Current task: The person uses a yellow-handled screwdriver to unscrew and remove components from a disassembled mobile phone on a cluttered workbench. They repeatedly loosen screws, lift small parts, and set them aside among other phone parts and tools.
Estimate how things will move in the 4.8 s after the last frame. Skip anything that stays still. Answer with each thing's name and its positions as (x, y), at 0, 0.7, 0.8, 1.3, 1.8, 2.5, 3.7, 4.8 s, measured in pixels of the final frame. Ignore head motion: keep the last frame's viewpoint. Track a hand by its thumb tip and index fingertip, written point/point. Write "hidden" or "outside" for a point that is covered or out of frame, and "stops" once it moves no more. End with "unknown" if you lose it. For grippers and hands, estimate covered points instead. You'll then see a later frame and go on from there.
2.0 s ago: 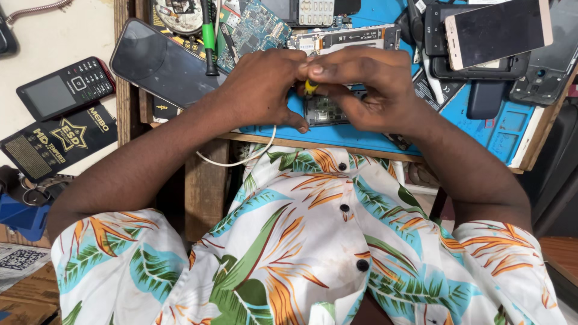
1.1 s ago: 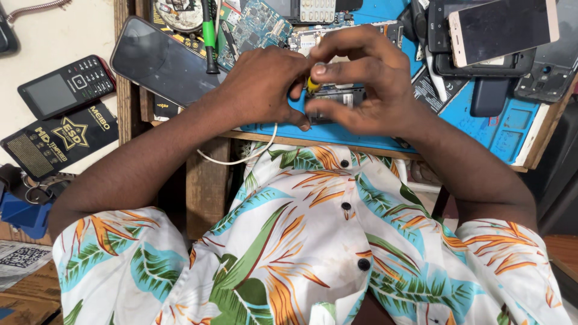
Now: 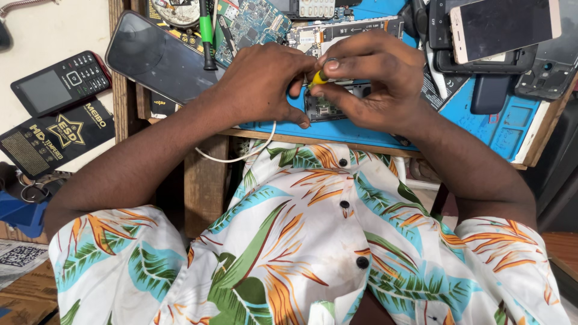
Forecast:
yellow-handled screwdriver: (320, 77) (316, 86) (311, 83) (310, 88) (312, 81) (303, 83) (304, 82) (310, 83)
left hand: (304, 129)/(305, 85) (304, 126)/(302, 83) (304, 128)/(306, 86) (301, 122)/(305, 72) (302, 122)/(294, 74) (303, 121)/(299, 77) (302, 122)/(295, 80) (304, 121)/(301, 73)
right hand: (316, 92)/(335, 70) (310, 99)/(322, 82) (310, 109)/(317, 94) (313, 96)/(323, 78) (322, 94)/(323, 83) (311, 100)/(314, 77) (309, 93)/(317, 75) (309, 99)/(323, 80)

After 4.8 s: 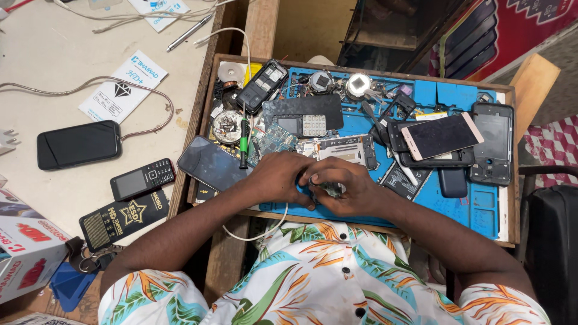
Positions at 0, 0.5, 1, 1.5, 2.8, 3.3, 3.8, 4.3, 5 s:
yellow-handled screwdriver: (311, 181) (310, 180) (315, 175) (314, 178) (312, 177) (316, 172) (319, 171) (324, 169) (318, 185)
right hand: (312, 192)/(317, 177) (311, 191)/(318, 176) (312, 188)/(317, 171) (314, 189)/(319, 176) (316, 188)/(320, 172) (316, 180)/(323, 163) (318, 182)/(329, 163) (321, 180)/(337, 157) (317, 198)/(324, 172)

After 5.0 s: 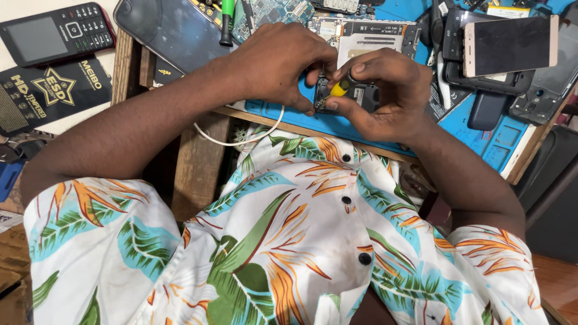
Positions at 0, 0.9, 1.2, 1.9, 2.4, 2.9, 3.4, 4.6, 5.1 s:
yellow-handled screwdriver: (341, 88) (330, 101) (330, 103) (334, 105) stops
right hand: (333, 104)/(359, 68) (327, 110)/(341, 93) (330, 113)/(343, 101) (329, 116)/(345, 100) (334, 116)/(347, 104) (330, 120)/(345, 104) (336, 118)/(350, 105) (331, 129)/(348, 111) (329, 120)/(345, 107)

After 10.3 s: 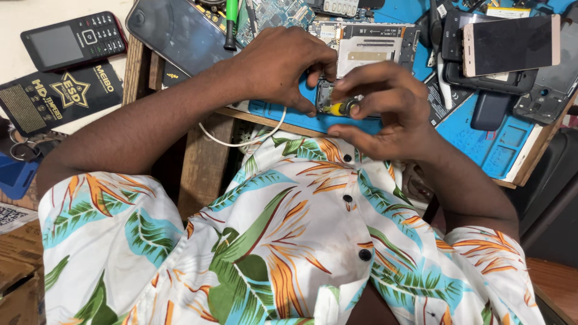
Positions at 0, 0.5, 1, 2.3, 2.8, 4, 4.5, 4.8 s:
yellow-handled screwdriver: (340, 108) (344, 102) (346, 109) (343, 107) (343, 104) (359, 86) (412, 69) (443, 58)
black keypad phone with open back: (351, 100) (352, 98) (352, 100) (351, 97) (351, 97) (352, 99) (361, 101) (365, 105)
left hand: (307, 112)/(322, 76) (307, 111)/(322, 76) (306, 111)/(320, 77) (306, 111)/(321, 75) (305, 110)/(320, 75) (306, 112)/(323, 76) (319, 128)/(344, 83) (327, 135)/(353, 77)
right hand: (338, 125)/(362, 106) (335, 116)/(364, 98) (346, 116)/(364, 104) (343, 116)/(362, 107) (339, 114)/(365, 101) (355, 101)/(394, 72) (403, 84)/(478, 52) (428, 69)/(519, 35)

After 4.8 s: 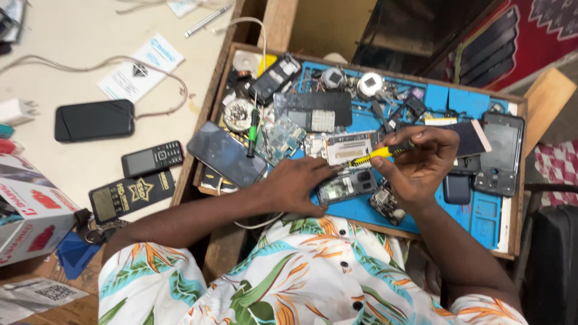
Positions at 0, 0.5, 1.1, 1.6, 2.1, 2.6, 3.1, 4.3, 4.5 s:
yellow-handled screwdriver: (381, 153) (417, 142) (399, 145) (404, 142) (392, 150) (392, 151) (399, 150) (356, 175) (356, 173)
black keypad phone with open back: (347, 186) (343, 184) (329, 181) (337, 169) stops
left hand: (321, 209)/(336, 168) (319, 188)/(329, 166) (315, 174)/(327, 160) (326, 164)/(325, 155) (320, 152)/(325, 150) (314, 180)/(329, 153) (309, 172)/(327, 155) (316, 182)/(322, 153) (316, 182)/(322, 154)
right hand: (375, 159)/(418, 138) (418, 140)/(446, 117) (410, 145)/(427, 122) (409, 143)/(429, 128) (384, 152)/(414, 130) (398, 153)/(401, 150) (406, 152)/(407, 149) (358, 190)/(355, 184) (364, 197)/(355, 183)

